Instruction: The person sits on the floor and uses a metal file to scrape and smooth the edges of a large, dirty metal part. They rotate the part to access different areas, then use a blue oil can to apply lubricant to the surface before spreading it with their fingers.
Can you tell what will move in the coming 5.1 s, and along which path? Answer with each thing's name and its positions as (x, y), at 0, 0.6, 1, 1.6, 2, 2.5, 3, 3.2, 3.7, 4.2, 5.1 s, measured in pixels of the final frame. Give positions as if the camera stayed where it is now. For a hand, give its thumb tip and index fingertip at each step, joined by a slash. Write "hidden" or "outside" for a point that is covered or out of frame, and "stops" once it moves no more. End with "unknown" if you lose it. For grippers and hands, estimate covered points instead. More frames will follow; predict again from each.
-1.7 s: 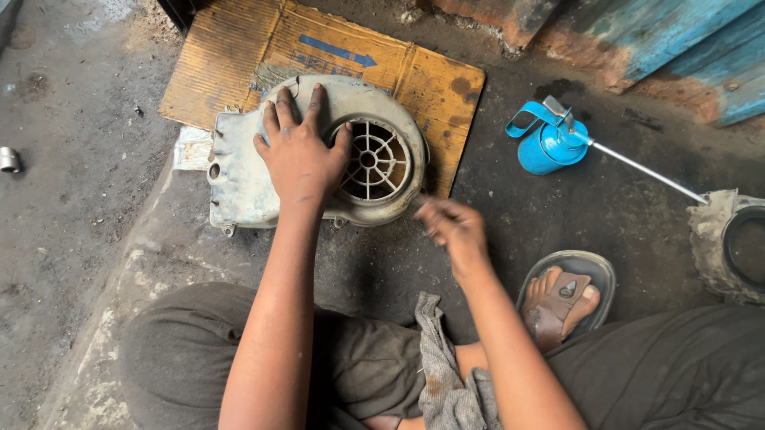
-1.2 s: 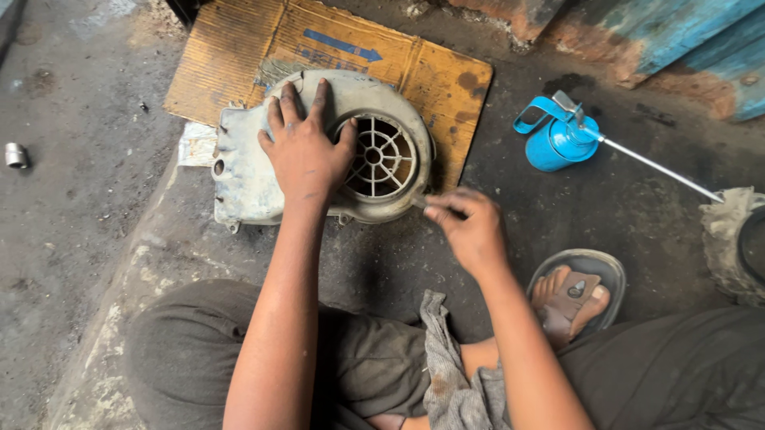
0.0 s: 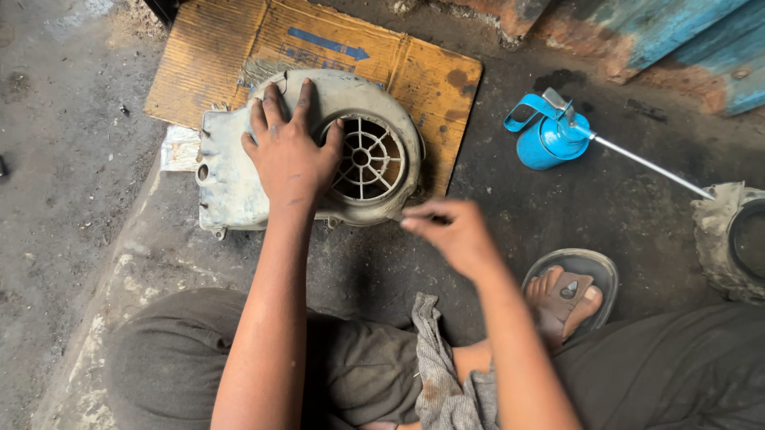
dirty gray fan cover with round grille: (313, 153) (313, 152) (313, 154) (309, 158) (307, 157) (310, 160) (317, 158) (313, 147) (357, 173) (356, 161) (339, 277)
flat metal file blade: (428, 219) (440, 198) (443, 198) (446, 184) (443, 186) (443, 182) (462, 180) (508, 209) (575, 187) (570, 188) (617, 174)
left hand: (338, 128)/(306, 81) (340, 128)/(307, 80) (343, 135)/(311, 85) (345, 137)/(316, 85) (343, 136)/(314, 85) (342, 135)/(312, 87) (247, 120)/(210, 85) (229, 143)/(203, 148) (268, 160)/(223, 154) (275, 175)/(214, 190) (296, 381)/(264, 338)
right hand: (410, 221)/(413, 208) (416, 201)/(422, 194) (424, 198)/(424, 194) (431, 191)/(436, 189) (428, 197)/(430, 193) (424, 190)/(425, 182) (444, 184)/(445, 187) (498, 226)/(498, 214) (556, 197)/(565, 177) (551, 197)/(561, 176) (593, 178)/(613, 157)

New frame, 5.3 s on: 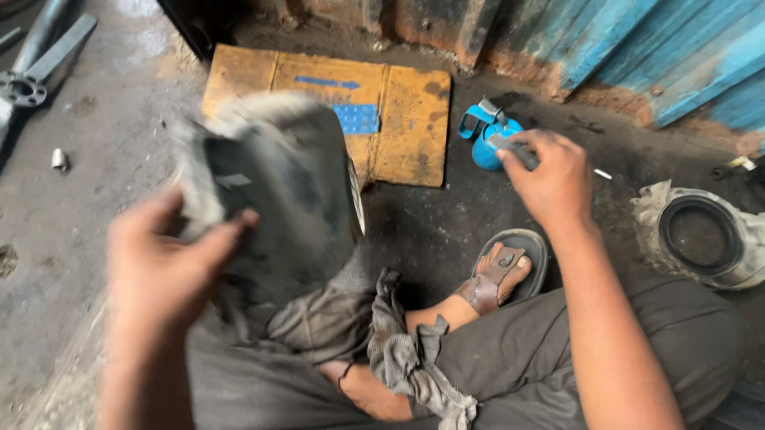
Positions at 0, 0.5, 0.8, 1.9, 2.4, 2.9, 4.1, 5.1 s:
dirty gray fan cover with round grille: (273, 203) (283, 198) (233, 150) (259, 126) (301, 166) (285, 156) (291, 149) (293, 150)
flat metal file blade: (519, 152) (518, 151) (522, 142) (418, 192) (454, 179) (440, 124) (434, 134) (449, 161)
left hand: (248, 221)/(228, 206) (275, 270)/(245, 249) (271, 275)/(235, 263) (158, 198)/(184, 169) (227, 158)/(241, 163) (221, 116)/(228, 106) (227, 98)/(234, 105) (238, 97)/(242, 104)
right hand: (502, 153)/(516, 139) (501, 151)/(517, 137) (506, 142)/(521, 128) (415, 196)/(411, 174) (450, 165)/(454, 157) (448, 111)/(467, 86) (441, 124)/(450, 112) (428, 161)/(425, 158)

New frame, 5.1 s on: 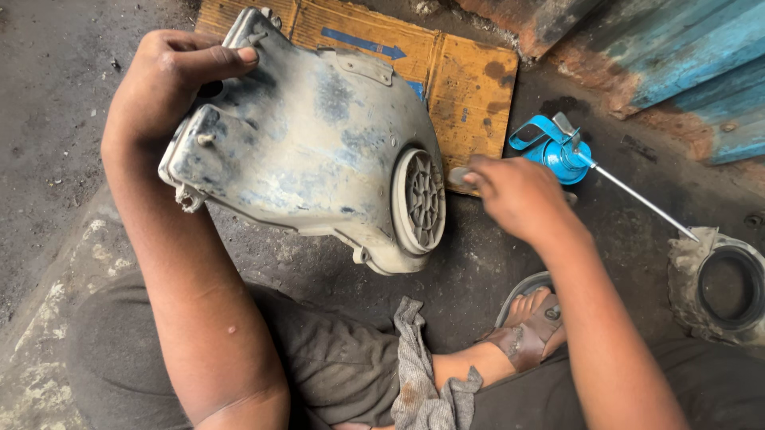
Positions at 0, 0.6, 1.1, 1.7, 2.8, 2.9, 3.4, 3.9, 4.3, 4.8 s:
dirty gray fan cover with round grille: (313, 146) (320, 146) (332, 147) (318, 141) (328, 143) (317, 144) (308, 164) (312, 159) stops
flat metal file blade: (502, 185) (512, 195) (516, 222) (494, 187) (529, 170) (527, 171) (495, 189) (497, 184) (516, 194) (498, 186)
left hand: (244, 60)/(245, 68) (259, 55)/(262, 51) (273, 69)/(263, 75) (257, 50)/(259, 48) (251, 67)/(252, 74) (239, 68)/(243, 74) (248, 77)/(249, 66) (243, 75)/(242, 72) (255, 70)/(250, 70) (258, 68)/(252, 68)
right hand: (477, 181)/(471, 174) (469, 208)/(459, 194) (498, 200)/(484, 200) (468, 194)/(466, 183) (482, 171)/(482, 175) (487, 172)/(492, 181) (475, 190)/(479, 177) (471, 193)/(461, 179) (469, 191)/(469, 186) (460, 195)/(457, 185)

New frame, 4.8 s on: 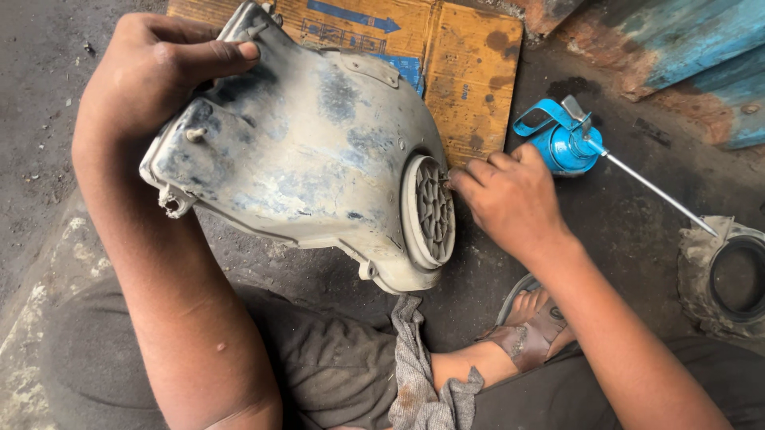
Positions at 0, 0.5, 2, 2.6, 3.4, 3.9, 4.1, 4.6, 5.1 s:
dirty gray fan cover with round grille: (311, 149) (315, 145) hidden (347, 83) (349, 106) (349, 106) (349, 106) (349, 106) (353, 165)
flat metal file blade: (502, 178) (513, 180) (469, 209) (441, 227) stops
yellow cardboard sheet with blue arrow: (359, 50) (359, 50) (359, 50) (359, 50) (359, 50) (332, 56) (325, 82) (317, 166) (316, 149)
right hand: (462, 188)/(460, 178) (462, 185)/(464, 179) (469, 223)/(468, 177) (553, 159)/(584, 132) (448, 195)/(447, 170) (442, 167)/(429, 143) (446, 157)/(445, 149) (454, 189)/(445, 179) (415, 212)/(404, 202)

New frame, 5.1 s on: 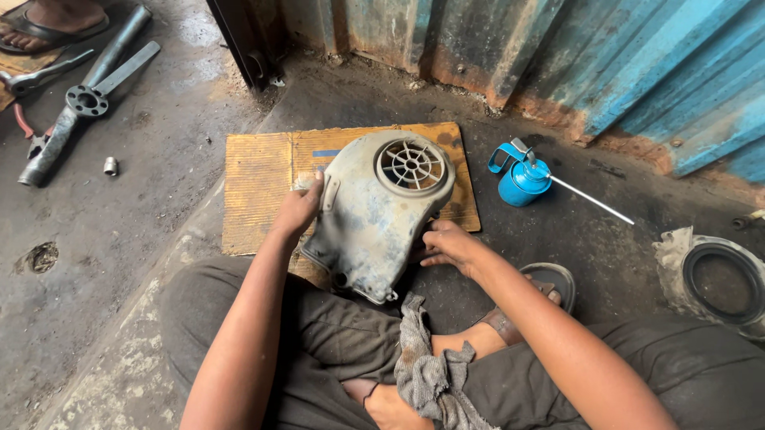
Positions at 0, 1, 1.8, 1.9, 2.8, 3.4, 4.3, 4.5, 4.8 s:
dirty gray fan cover with round grille: (378, 205) (377, 183) (375, 186) (376, 188) (375, 194) (375, 186) (370, 171) stops
flat metal file blade: (441, 245) (441, 245) (441, 245) (441, 245) (441, 245) (433, 254) (465, 190) (472, 205) (472, 214)
blue oil can with long spout: (524, 182) (523, 185) (501, 171) (504, 173) (495, 178) stops
left hand: (319, 175)/(315, 204) (329, 162)/(309, 155) (329, 161)/(314, 161) (331, 163)/(316, 164) (330, 167)/(313, 169) (338, 160)/(306, 163) (354, 165)/(309, 141) (356, 170)/(312, 130) (356, 169)/(312, 129)
right hand: (424, 239)/(417, 235) (528, 165)/(519, 142) (531, 170)/(549, 156) (532, 172)/(548, 164) (507, 177)/(496, 167) (434, 265)/(434, 244) (461, 192)/(470, 187) (461, 194)/(467, 202) (462, 197)/(461, 210)

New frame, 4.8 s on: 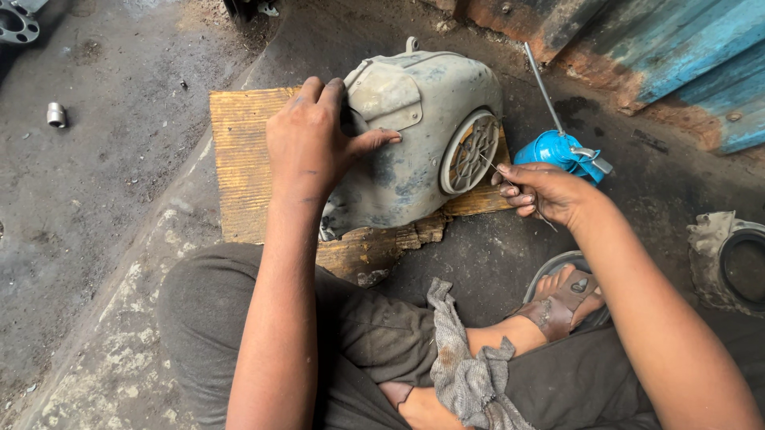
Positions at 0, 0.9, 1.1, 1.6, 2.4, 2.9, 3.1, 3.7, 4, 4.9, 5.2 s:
dirty gray fan cover with round grille: (409, 140) (417, 142) (416, 140) (420, 136) (429, 133) (434, 129) (434, 129) (428, 128) stops
flat metal file blade: (519, 191) (496, 223) stops
left hand: (397, 143)/(336, 86) (401, 150)/(342, 94) (402, 147)/(343, 97) (405, 146)/(338, 107) (410, 152)/(347, 103) (409, 152)/(351, 93) (408, 152)/(351, 94) (403, 142)/(343, 100) stops
right hand: (503, 169)/(498, 182) (516, 179)/(488, 157) (514, 183)/(488, 155) (514, 192)/(491, 154) (527, 188)/(492, 152) (505, 201)/(496, 149) (502, 198)/(497, 147) (491, 204)/(491, 149) (506, 162)/(514, 149) (490, 156)/(494, 152) (501, 161)/(500, 157)

